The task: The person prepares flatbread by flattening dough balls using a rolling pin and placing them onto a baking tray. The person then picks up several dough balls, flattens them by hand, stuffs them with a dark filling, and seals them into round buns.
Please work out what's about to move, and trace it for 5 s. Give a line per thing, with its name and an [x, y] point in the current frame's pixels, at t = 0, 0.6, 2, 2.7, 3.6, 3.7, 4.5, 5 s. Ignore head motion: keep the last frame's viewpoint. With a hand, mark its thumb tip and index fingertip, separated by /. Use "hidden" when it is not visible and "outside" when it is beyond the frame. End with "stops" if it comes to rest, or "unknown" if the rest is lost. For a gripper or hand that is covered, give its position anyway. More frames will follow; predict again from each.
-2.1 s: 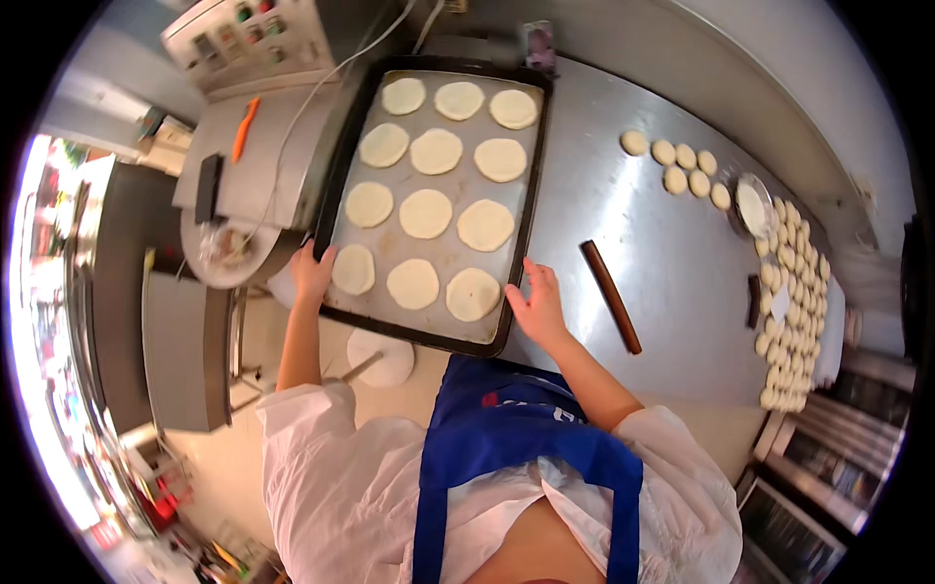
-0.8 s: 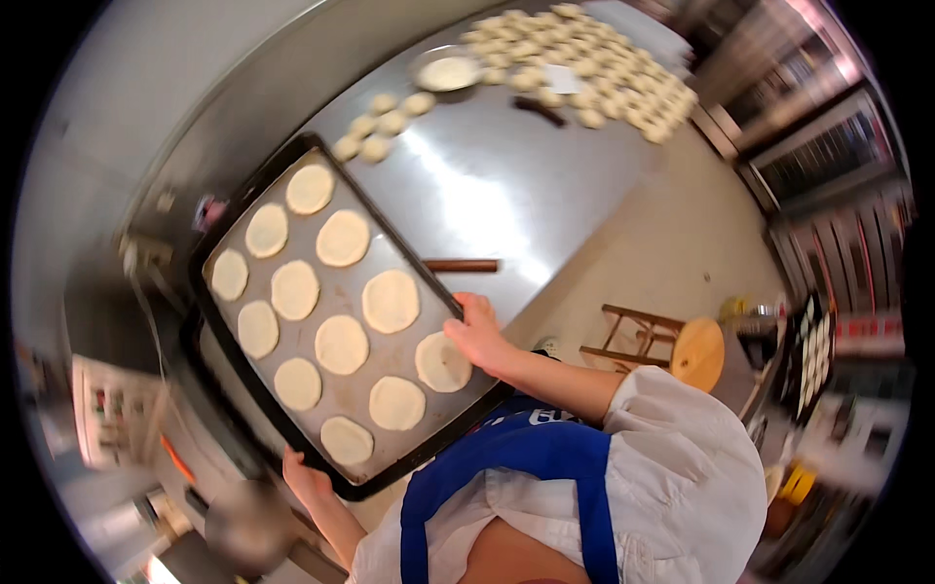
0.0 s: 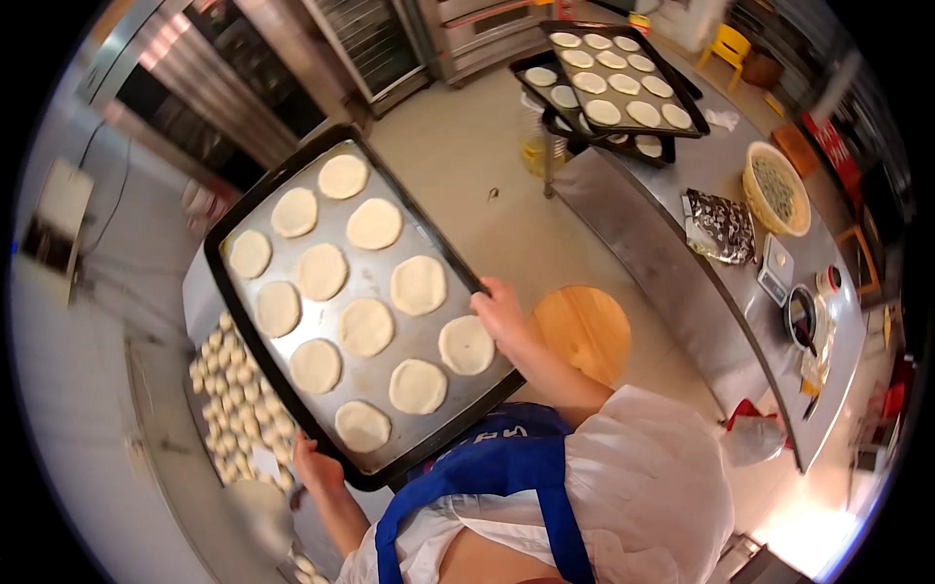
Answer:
black baking tray with twelve dough rounds: [355, 299] [530, 64] outside hidden hidden hidden hidden hidden
pale round dough piece: [278, 556] [278, 556] [278, 556] [278, 556] [278, 556] [278, 556] [278, 535] outside
left hand: [309, 439]/[304, 417] [423, 142]/[436, 133] outside [184, 124]/[279, 118] [608, 560]/[615, 543] [603, 552]/[607, 538] [408, 566]/[409, 581] [447, 580]/outside
right hand: [472, 297]/[472, 290] [607, 180]/[608, 182] [420, 268]/[416, 289] [376, 347]/[365, 364] [643, 583]/outside outside [280, 537]/[273, 520] outside

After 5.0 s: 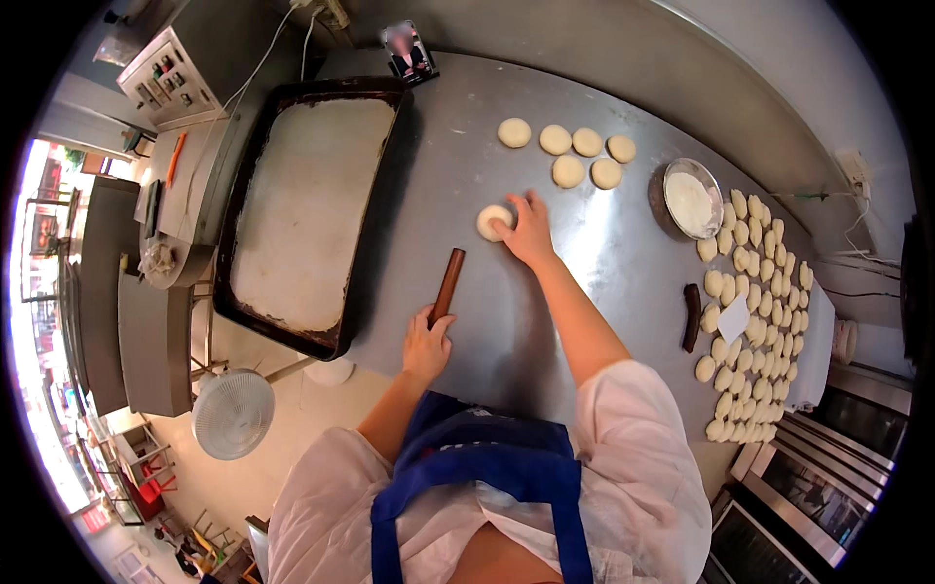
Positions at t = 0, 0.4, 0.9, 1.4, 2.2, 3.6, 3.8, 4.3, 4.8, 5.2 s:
wooden rolling pin: [443, 299] [424, 308] [454, 288] [455, 300] [517, 334] [511, 380] [500, 326] [496, 320] [493, 306] [505, 374]
pale round dough piece: [495, 222] [489, 276] hidden hidden [516, 331] [501, 332] [495, 326] [494, 323] [491, 326] [497, 331]
left hand: [444, 336]/[452, 318] [429, 340]/[439, 322] [451, 316]/[462, 299] [436, 330]/[438, 302] [497, 335]/[495, 299] [513, 325]/[515, 299] [493, 316]/[485, 275] [481, 317]/[475, 277] [497, 292]/[495, 264] [501, 327]/[499, 315]
right hand: [504, 216]/[521, 197] [496, 271]/[509, 256] [493, 318]/[505, 314] [482, 313]/[503, 275] [533, 336]/[550, 328] [542, 380]/[543, 370] [525, 338]/[530, 322] [523, 317]/[539, 288] [523, 290]/[539, 263] [544, 376]/[546, 360]

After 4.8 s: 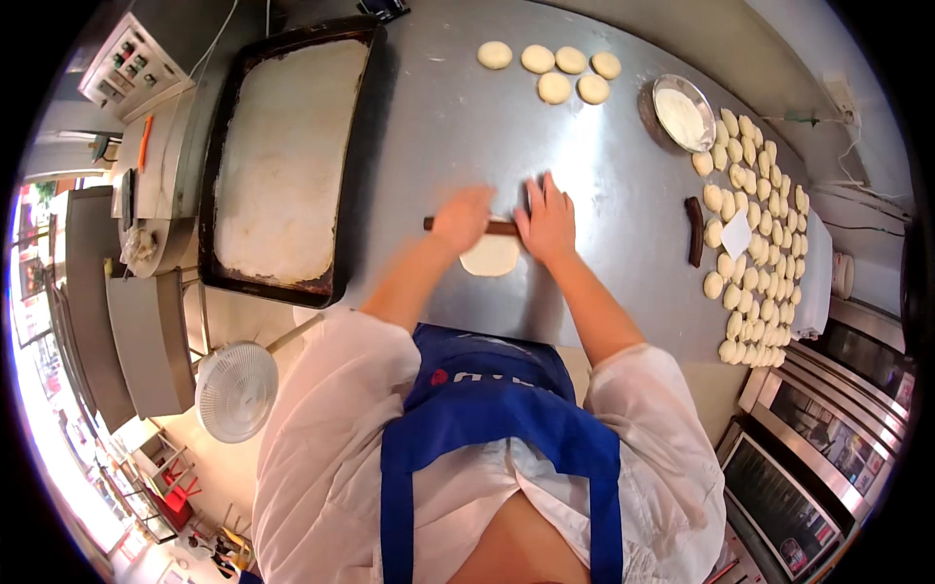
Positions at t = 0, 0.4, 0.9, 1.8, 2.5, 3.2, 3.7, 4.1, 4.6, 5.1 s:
wooden rolling pin: [489, 226] [515, 296] [531, 285] [514, 283] [523, 290] [476, 281] [470, 277] [467, 275] [465, 277] [459, 263]
pale round dough piece: [489, 250] [497, 253] [322, 250] [310, 249] stops
pale round dough piece: [495, 55] [495, 55] [495, 55] [495, 55] [495, 55] [495, 55] [495, 55] [506, 70] [436, 56] [462, 160]
left hand: [491, 216]/[485, 188] [500, 251]/[496, 239] [301, 231]/[315, 223] [453, 290]/[471, 254] [488, 300]/[506, 279] [450, 299]/[457, 275] [445, 299]/[449, 276] [447, 297]/[448, 270] [445, 302]/[444, 274] [443, 289]/[438, 263]
right hand: [518, 211]/[531, 182] [550, 299]/[551, 282] [563, 296]/[565, 281] [651, 266]/[666, 266] [688, 261]/[684, 262] [398, 221]/[399, 213] [368, 277]/[360, 250] [505, 76]/[511, 72] [439, 54]/[453, 46] [472, 166]/[479, 147]

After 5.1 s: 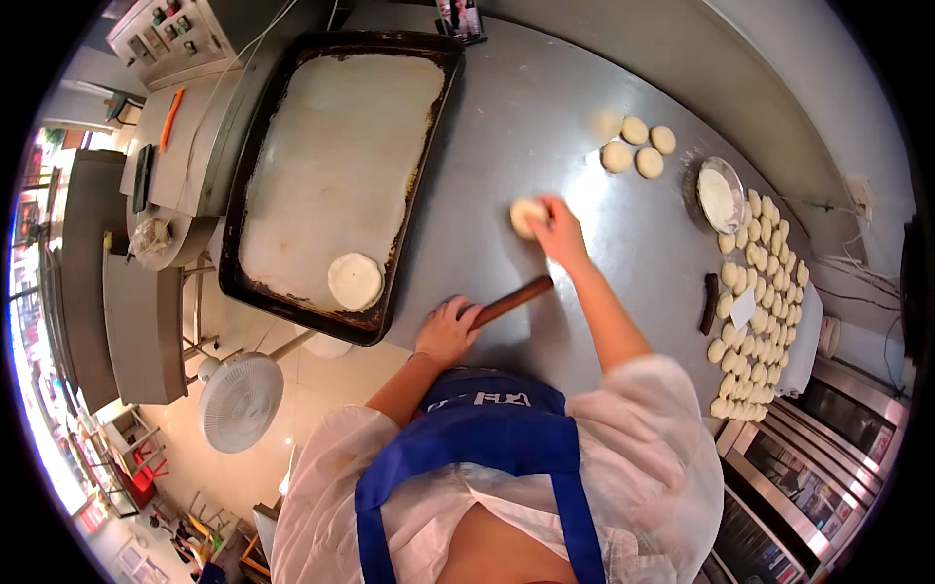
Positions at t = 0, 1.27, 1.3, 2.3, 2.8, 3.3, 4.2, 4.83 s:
wooden rolling pin: [497, 308] [495, 275] [500, 275] [554, 294] [533, 363] [491, 266] [524, 303] [523, 280]
pale round dough piece: [529, 218] hidden hidden [555, 326] [545, 331] [528, 313] [528, 308] [530, 305]
left hand: [477, 331]/[476, 305] [470, 312]/[470, 288] [474, 311]/[473, 287] [544, 269]/[547, 242] [539, 320]/[527, 300] [483, 305]/[469, 286] [501, 290]/[497, 257] [515, 265]/[516, 239]
right hand: [529, 219]/[537, 200] [519, 296]/[543, 263] [519, 297]/[542, 264] [583, 275]/[604, 254] [561, 367]/[565, 357] [513, 285]/[519, 279] [548, 302]/[564, 291] [552, 271]/[574, 247]

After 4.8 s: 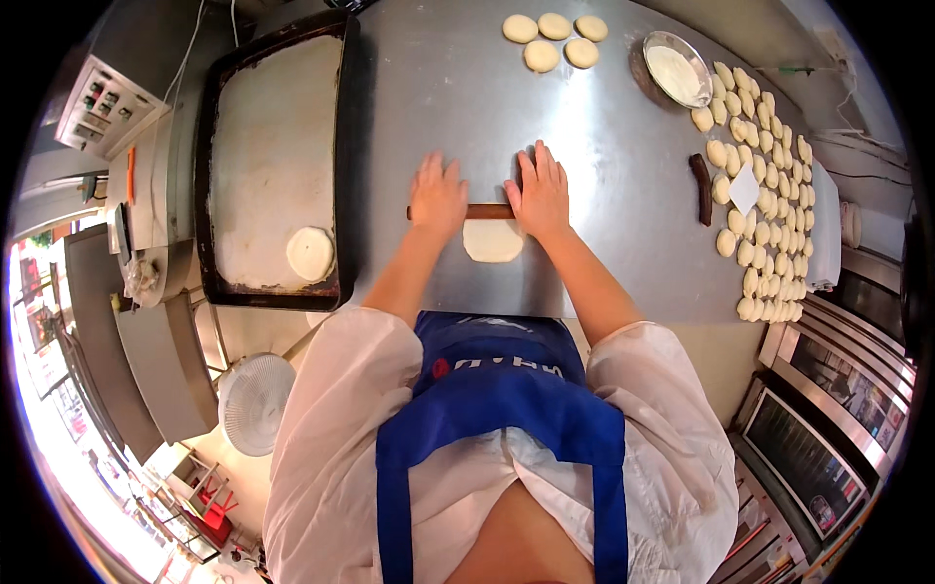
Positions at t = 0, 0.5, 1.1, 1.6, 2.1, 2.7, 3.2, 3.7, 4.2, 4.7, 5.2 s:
wooden rolling pin: [481, 212] [490, 281] [504, 277] [441, 229] [501, 214] [511, 296] [514, 283] [513, 276] [510, 266] [501, 262] [478, 257]
pale round dough piece: [494, 235] [499, 243] [513, 231] [513, 237] [513, 233] [525, 249] [323, 241] [283, 247] [264, 264] stops
pale round dough piece: [541, 55] [541, 55] [541, 55] [541, 55] [541, 55] [541, 55] [541, 55] [541, 55] [541, 55] [521, 70] [516, 115]
left hand: [469, 200]/[462, 173] [497, 253]/[498, 240] [497, 297]/[479, 252] [445, 270]/[428, 258] [478, 201]/[468, 179] [528, 261]/[535, 248] [289, 234]/[308, 218] [262, 240]/[268, 235] [459, 265]/[454, 231] [497, 279]/[502, 254] [469, 272]/[472, 246]
right hand: [507, 194]/[523, 163] [525, 283]/[526, 266] [535, 266]/[534, 253] [467, 213]/[471, 189] [520, 178]/[532, 157] [546, 288]/[545, 271] [554, 276]/[555, 262] [554, 276]/[556, 261] [534, 174]/[543, 157] [518, 78]/[529, 70] [514, 118]/[525, 92]

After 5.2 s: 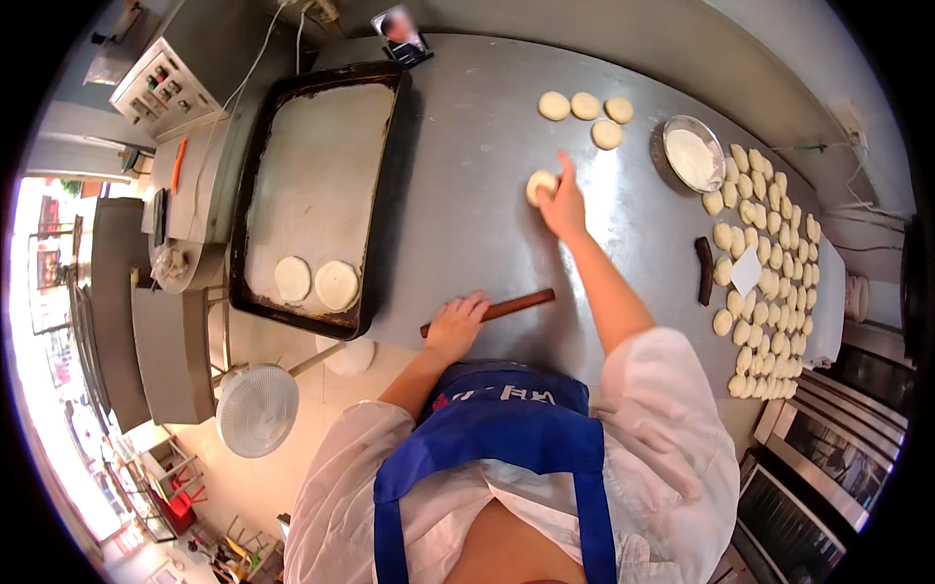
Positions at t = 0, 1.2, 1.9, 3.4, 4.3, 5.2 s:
wooden rolling pin: [489, 312] [484, 271] [476, 273] [552, 326] [514, 305] [466, 282]
pale round dough piece: [542, 187] hidden hidden [545, 298] [503, 304] [500, 304]
left hand: [479, 325]/[486, 301] [490, 280]/[485, 264] [463, 296]/[459, 281] [549, 289]/[545, 274] [506, 286]/[487, 261] [462, 327]/[446, 311]
right hand: [541, 188]/[554, 163] [511, 293]/[514, 273] [510, 276]/[518, 250] [569, 333]/[576, 312] [541, 309]/[548, 295] [496, 263]/[499, 251]

